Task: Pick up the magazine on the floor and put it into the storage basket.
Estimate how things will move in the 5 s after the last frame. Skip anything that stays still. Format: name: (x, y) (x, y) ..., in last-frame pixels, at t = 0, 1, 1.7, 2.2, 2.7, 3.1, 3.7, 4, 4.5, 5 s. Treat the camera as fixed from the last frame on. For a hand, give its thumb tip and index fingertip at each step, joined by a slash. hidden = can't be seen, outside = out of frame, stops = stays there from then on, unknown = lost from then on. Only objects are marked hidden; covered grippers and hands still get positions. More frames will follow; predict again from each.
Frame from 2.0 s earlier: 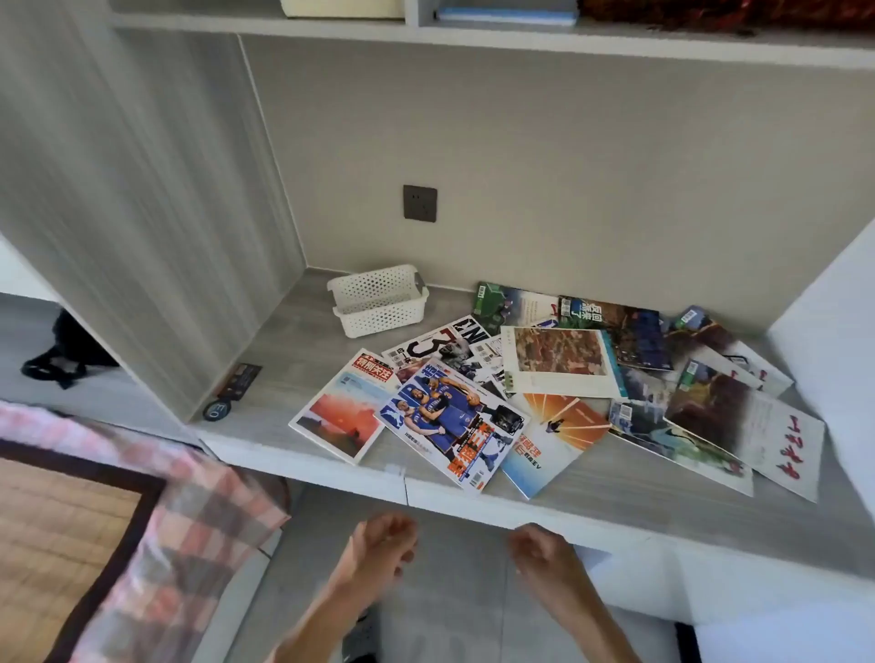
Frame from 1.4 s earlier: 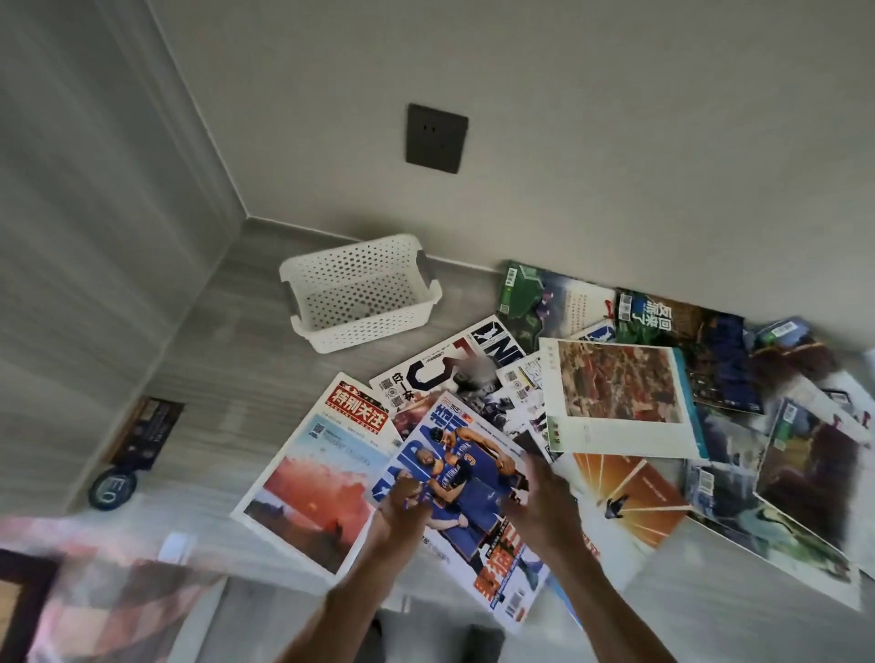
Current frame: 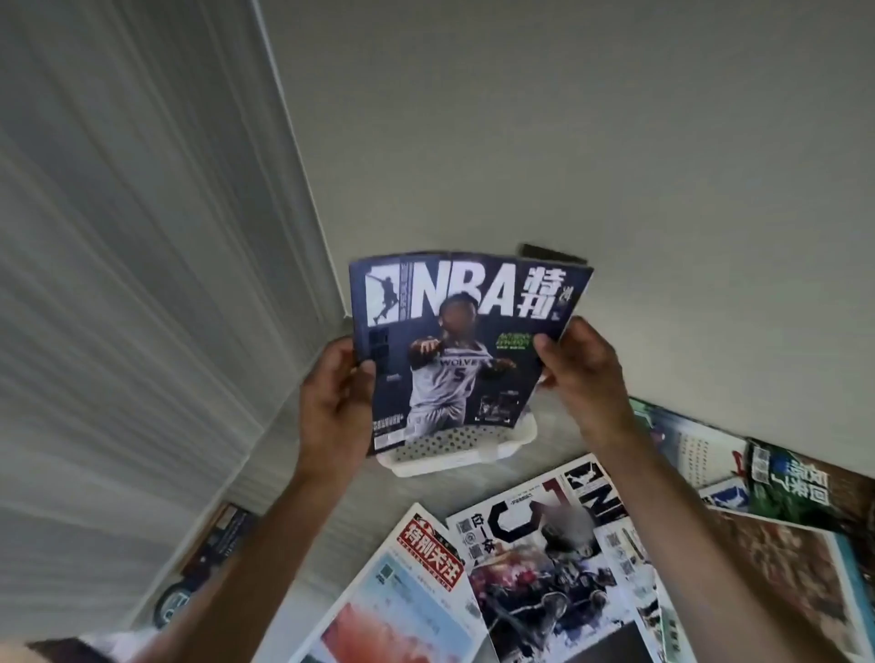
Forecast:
dark navy NBA magazine with Wolves player: (462, 347) (445, 415) stops
white NBA magazine with large 3: (547, 563) (547, 563) (560, 600) (517, 497) (470, 490) outside (399, 662) outside (385, 656) outside
folded basketball poster: (608, 647) (608, 647) (608, 647) (608, 647) (608, 647) (608, 647) outside outside outside outside
left hand: (371, 366)/(378, 348) (472, 502)/(473, 475) (521, 546)/(520, 531) (425, 541)/(440, 517) (398, 532)/(403, 513) outside outside/(505, 660) outside/(449, 634) outside outside
right hand: (534, 344)/(535, 342) (569, 521)/(565, 489) (610, 646)/(619, 591) (564, 508)/(566, 489) (554, 592)/(563, 556) (549, 649)/(617, 596) (569, 640)/(584, 624) (634, 650)/outside outside/(618, 658) outside

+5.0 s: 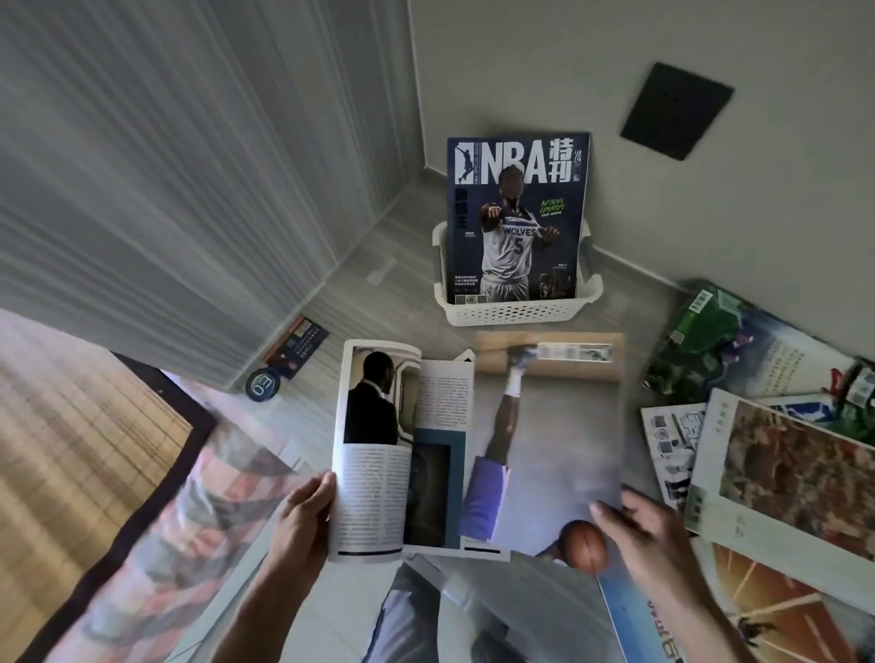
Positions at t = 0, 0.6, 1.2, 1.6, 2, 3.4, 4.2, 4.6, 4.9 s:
white NBA magazine with large 3: (407, 451) (414, 456) (488, 439) (491, 374) (527, 174) (512, 148) stops
folded basketball poster: (544, 448) (461, 457) hidden hidden hidden hidden hidden hidden hidden
magazine with pink field cover and orange-blue back: (731, 608) (731, 608) (731, 608) hidden hidden (701, 621) (523, 498) (508, 385) (526, 175)
left hand: (336, 477)/(352, 479) (334, 467)/(357, 478) (438, 444)/(449, 429) (412, 389)/(424, 394) (448, 196)/(456, 184) (626, 553)/(650, 565) (527, 471)/(505, 413) (437, 376)/(447, 368) (449, 209)/(463, 192)
right hand: (586, 510)/(587, 517) (496, 472)/(490, 481) (512, 454)/(535, 415) (554, 387)/(545, 378) (595, 172)/(592, 167) (713, 658)/outside (544, 452)/(539, 424) (560, 369)/(554, 368) (597, 180)/(596, 163)

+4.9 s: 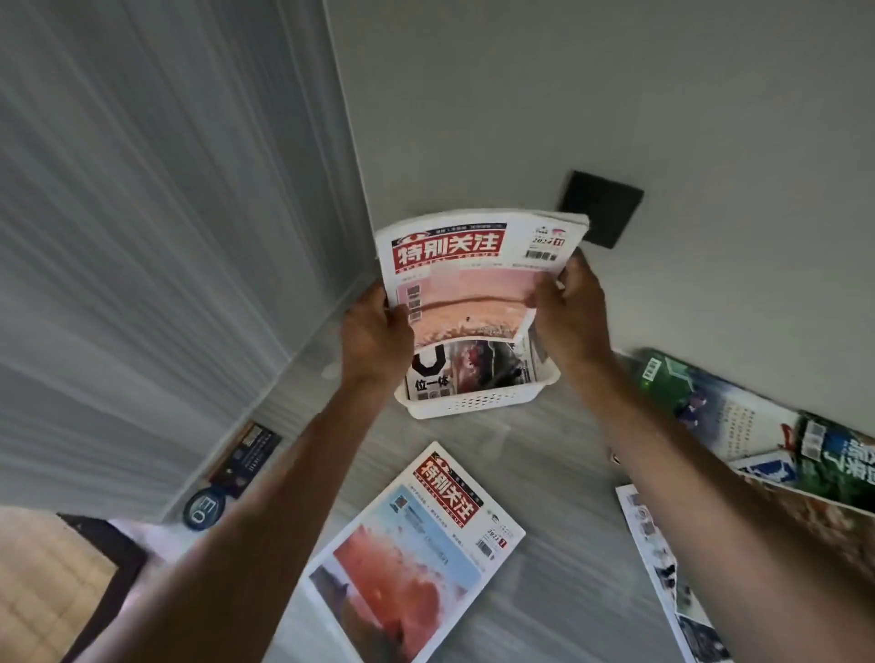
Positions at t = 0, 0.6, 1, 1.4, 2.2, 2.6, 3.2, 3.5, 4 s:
magazine with pink field cover and orange-blue back: (472, 278) (463, 326) (463, 326) (463, 326) hidden hidden hidden hidden hidden
magazine with red cloud and blue sky cover: (410, 563) (423, 577) (518, 511) (510, 458) (457, 321) stops
white and pink magazine with painting on back: (807, 547) (807, 547) (807, 547) (807, 547) (791, 568) (696, 593) (707, 648) (683, 590) (579, 516)
left hand: (400, 311)/(412, 293) (412, 540)/(397, 506) (473, 507)/(473, 482) (437, 460)/(462, 445) (515, 495)/(522, 467) (592, 569)/(586, 533) (641, 606)/(660, 558) (647, 564)/(668, 557) (500, 500)/(496, 500)
right hand: (539, 276)/(535, 261) (501, 577)/(504, 557) (566, 530)/(563, 514) (573, 451)/(560, 447) (659, 531)/(708, 501) outside/(645, 590) outside outside/(736, 635) (649, 549)/(637, 558)

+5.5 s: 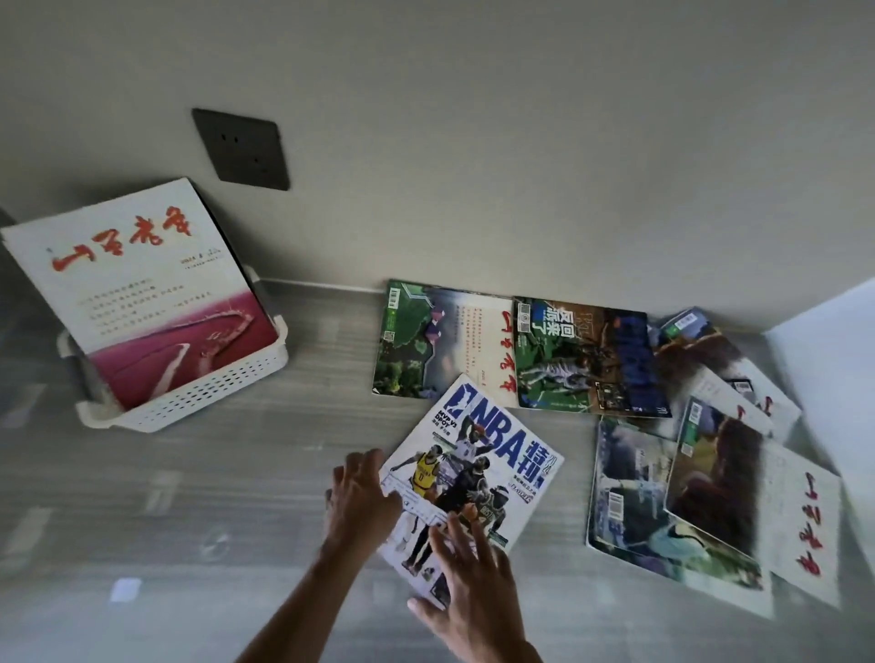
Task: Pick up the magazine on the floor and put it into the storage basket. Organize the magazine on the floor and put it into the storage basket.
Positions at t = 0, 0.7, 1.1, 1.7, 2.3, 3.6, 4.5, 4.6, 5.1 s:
white NBA magazine with blue title: (462, 485) (437, 463) (298, 417) (128, 286) (206, 342) stops
white magazine with green landscape: (446, 342) (446, 342) (446, 342) (446, 342) (446, 342) (445, 347) (465, 520) (467, 494) (239, 243)
white perforated plastic basket: (198, 394) (198, 394) (198, 394) (198, 394) (218, 444) stops
left hand: (394, 495)/(387, 457) (363, 477)/(365, 474) (193, 452)/(196, 457) (27, 322)/(32, 314) (107, 442)/(116, 419) (299, 463)/(295, 406) (406, 470)/(419, 452) (382, 472)/(398, 457) (138, 303)/(127, 272)
right hand: (405, 611)/(431, 538) (475, 481)/(478, 468) (363, 396)/(355, 398) (204, 248)/(188, 249) (267, 408)/(265, 407) (420, 387)/(416, 388) (499, 549)/(515, 517) (509, 528)/(545, 500) (322, 293)/(310, 288)

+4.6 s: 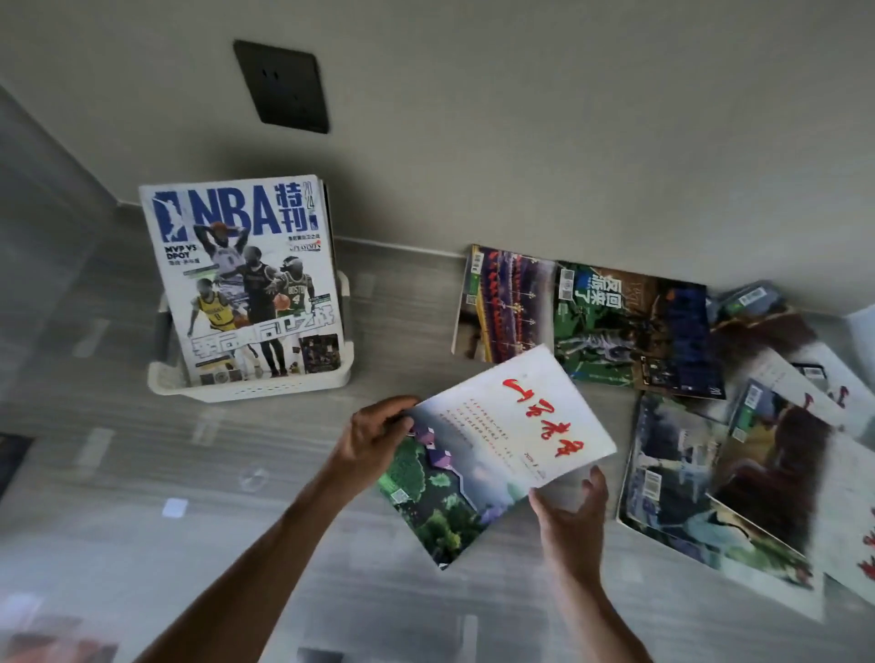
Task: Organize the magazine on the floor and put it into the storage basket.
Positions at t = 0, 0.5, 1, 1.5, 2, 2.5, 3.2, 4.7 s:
white magazine with green landscape: (489, 451) (274, 178) (241, 249) (245, 285) stops
dark NBA magazine with green court: (634, 328) (634, 328) (634, 328) (634, 328) (634, 328) (627, 334) (471, 462) (233, 215)
left hand: (406, 422)/(422, 408) (175, 231)/(165, 200) (150, 285)/(159, 282) (184, 312)/(171, 291) (435, 402)/(453, 342) (468, 411)/(472, 354) (415, 468)/(397, 421) (103, 241)/(89, 218)
right hand: (531, 490)/(571, 466) (352, 234)/(340, 227) (320, 266)/(308, 266) (345, 304)/(338, 297) (532, 377)/(538, 350) (562, 373)/(556, 373) (512, 535)/(514, 519) (318, 166)/(302, 147)

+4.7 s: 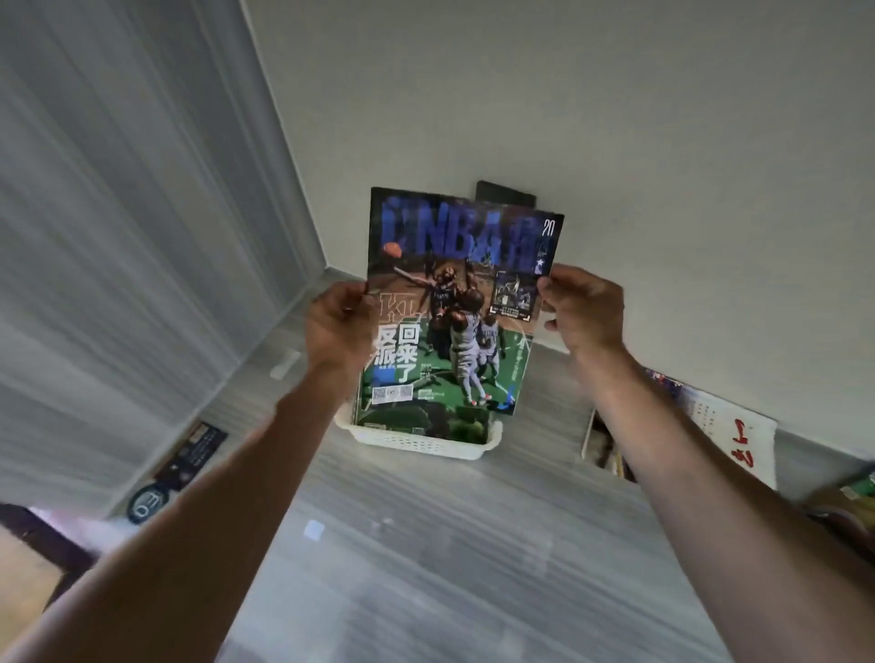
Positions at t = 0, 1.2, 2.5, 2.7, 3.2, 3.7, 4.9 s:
dark NBA magazine with green court: (454, 303) (426, 346) (445, 361) stops
white magazine with purple night scene: (704, 431) (704, 431) (712, 445) (709, 455) (677, 626) (694, 617) (445, 256)
left hand: (367, 307)/(371, 291) (363, 336)/(361, 332) (587, 467)/(610, 431) (583, 469)/(603, 437) (570, 552)/(568, 516) (583, 540)/(612, 545) (366, 257)/(370, 243)
right hand: (537, 282)/(534, 268) (494, 318)/(495, 314) (641, 518)/(656, 475) (646, 513)/(646, 477) outside (697, 634)/(718, 614) (520, 278)/(514, 278)

